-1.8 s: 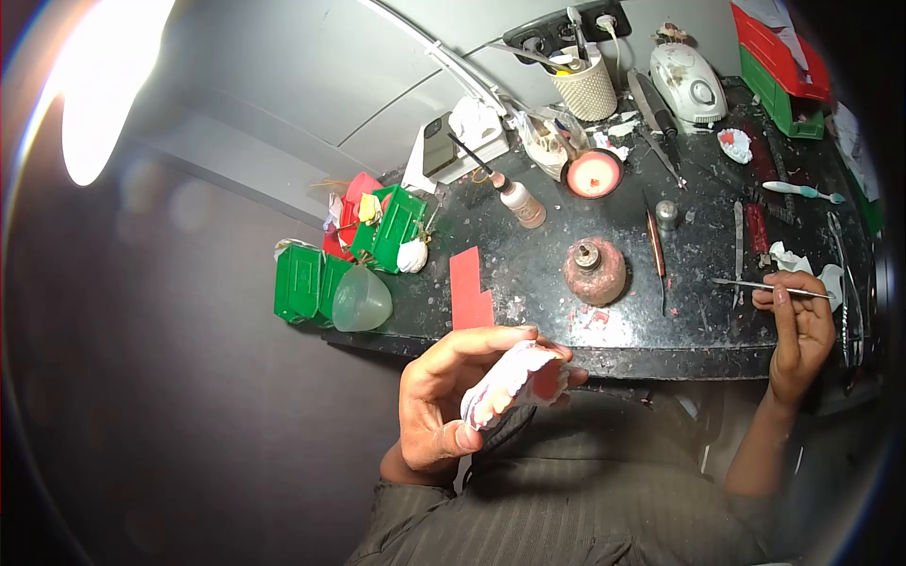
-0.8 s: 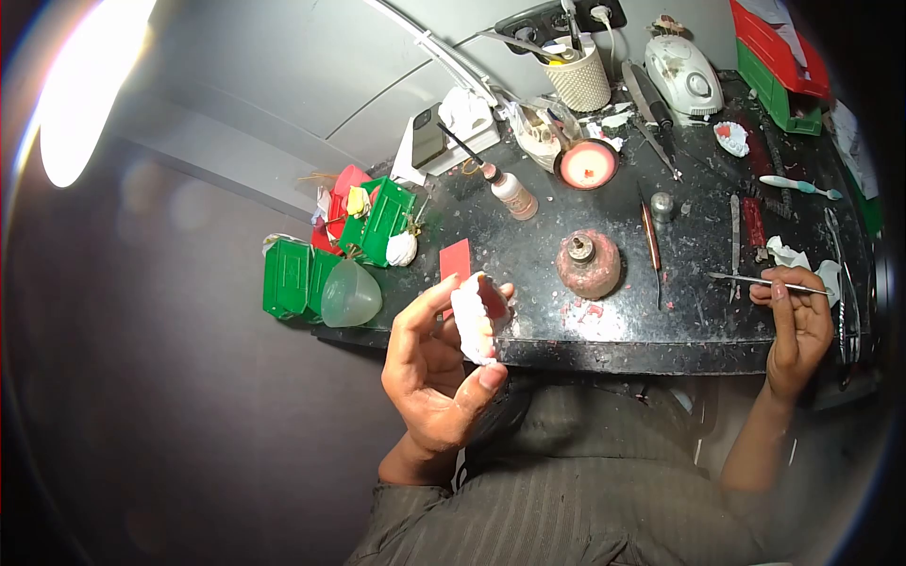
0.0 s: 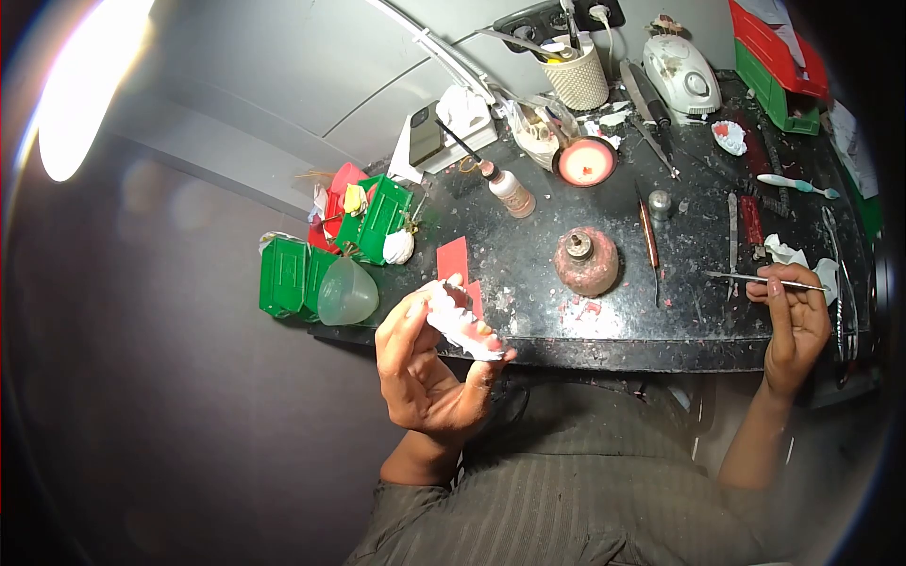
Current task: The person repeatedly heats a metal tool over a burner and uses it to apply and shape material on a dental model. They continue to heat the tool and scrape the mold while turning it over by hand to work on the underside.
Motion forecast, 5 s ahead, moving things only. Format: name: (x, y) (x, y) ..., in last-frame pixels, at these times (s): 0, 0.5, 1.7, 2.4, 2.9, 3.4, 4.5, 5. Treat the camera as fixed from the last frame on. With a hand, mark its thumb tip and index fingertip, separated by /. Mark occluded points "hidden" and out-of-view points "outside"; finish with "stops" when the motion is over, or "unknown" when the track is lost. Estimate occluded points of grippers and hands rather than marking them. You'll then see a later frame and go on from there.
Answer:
white dental model with pink wax: (464, 323) (469, 341) (486, 354) (483, 358) (500, 363) (499, 366) (495, 372) (492, 370)
thin metal carving tool: (767, 281) (766, 281) (636, 293) stops
flat metal wax knife: (732, 241) (732, 241) (739, 256) (763, 213) (599, 424) (556, 429) (563, 421) (553, 435)
left hand: (496, 347)/(414, 301) (504, 368)/(419, 319) (465, 393)/(484, 314) (452, 394)/(481, 312) (484, 408)/(499, 320) (497, 409)/(492, 326) (460, 387)/(521, 337) (459, 389)/(525, 338)

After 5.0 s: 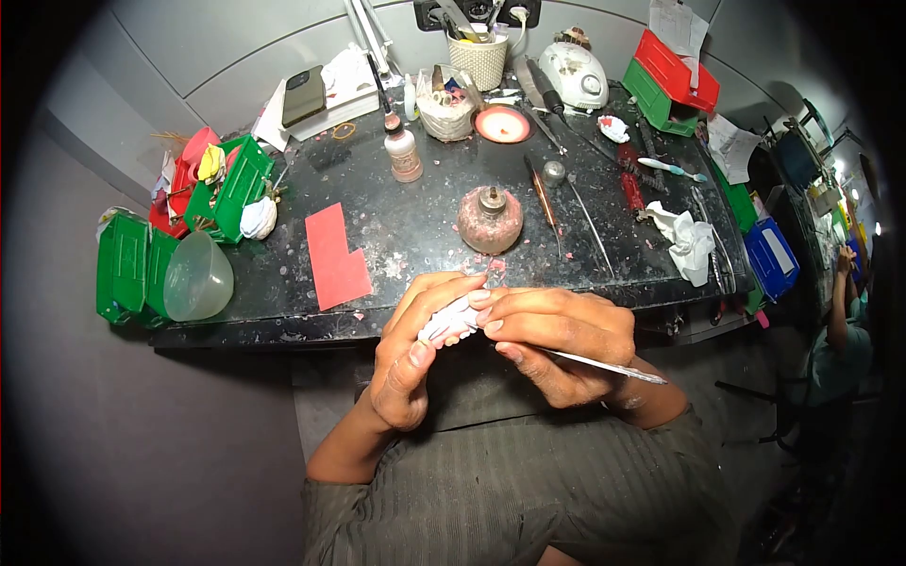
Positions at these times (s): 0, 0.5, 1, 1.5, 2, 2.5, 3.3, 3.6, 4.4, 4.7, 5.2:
white dental model with pink wax: (452, 321) (459, 303) (457, 300) (459, 298) (465, 294) (460, 291) (461, 291) (461, 294) (465, 297) stops
flat metal wax knife: (578, 358) (582, 342) (574, 359) (584, 338) (589, 318) (575, 331) (572, 340) (575, 339) (585, 322) (627, 280) (588, 324)
left hand: (426, 348)/(473, 284) (456, 345)/(455, 262) (480, 341)/(445, 256) (483, 340)/(443, 258) (476, 335)/(454, 260) (486, 329)/(442, 263) (481, 325)/(444, 261) (482, 332)/(444, 263) (486, 337)/(456, 262) (469, 338)/(466, 263) (460, 332)/(457, 260)
right hand: (503, 343)/(500, 325) (514, 320)/(510, 306) (503, 326)/(503, 309) (514, 320)/(514, 299) (530, 308)/(530, 294) (509, 311)/(507, 296) (503, 319)/(503, 300) (505, 321)/(502, 303) (515, 322)/(513, 301) (574, 299)/(570, 283) (522, 313)/(519, 293)

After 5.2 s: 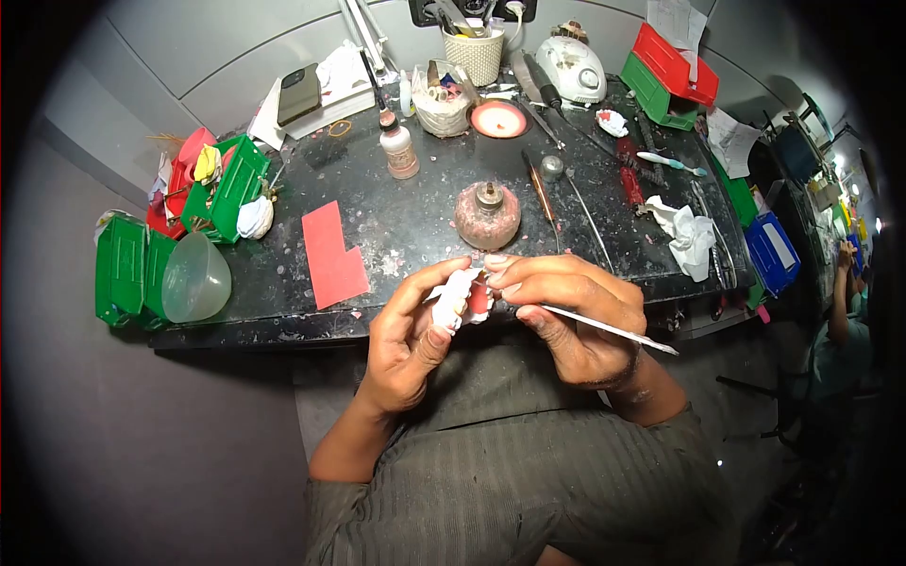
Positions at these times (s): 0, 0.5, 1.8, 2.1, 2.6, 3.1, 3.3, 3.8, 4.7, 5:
white dental model with pink wax: (462, 300) (458, 296) (457, 297) (458, 298) (439, 282) (416, 286) (415, 287) (427, 288) (440, 285) (440, 283)
flat metal wax knife: (586, 321) (573, 339) (573, 330) (625, 285) (570, 341) (542, 360) (541, 363) (551, 360) (560, 313) (561, 308)
left hand: (456, 330)/(453, 257) (468, 337)/(451, 257) (466, 335)/(453, 259) (463, 335)/(449, 255) (470, 323)/(421, 263) (459, 316)/(381, 299) (459, 315)/(380, 299) (459, 320)/(390, 285) (455, 328)/(415, 263) (458, 326)/(420, 263)
right hand: (519, 311)/(515, 291) (506, 322)/(500, 308) (509, 328)/(502, 309) (574, 311)/(566, 306) (514, 320)/(506, 298) (489, 329)/(476, 309) (487, 329)/(476, 309) (492, 331)/(486, 313) (502, 313)/(490, 299) (503, 312)/(491, 296)

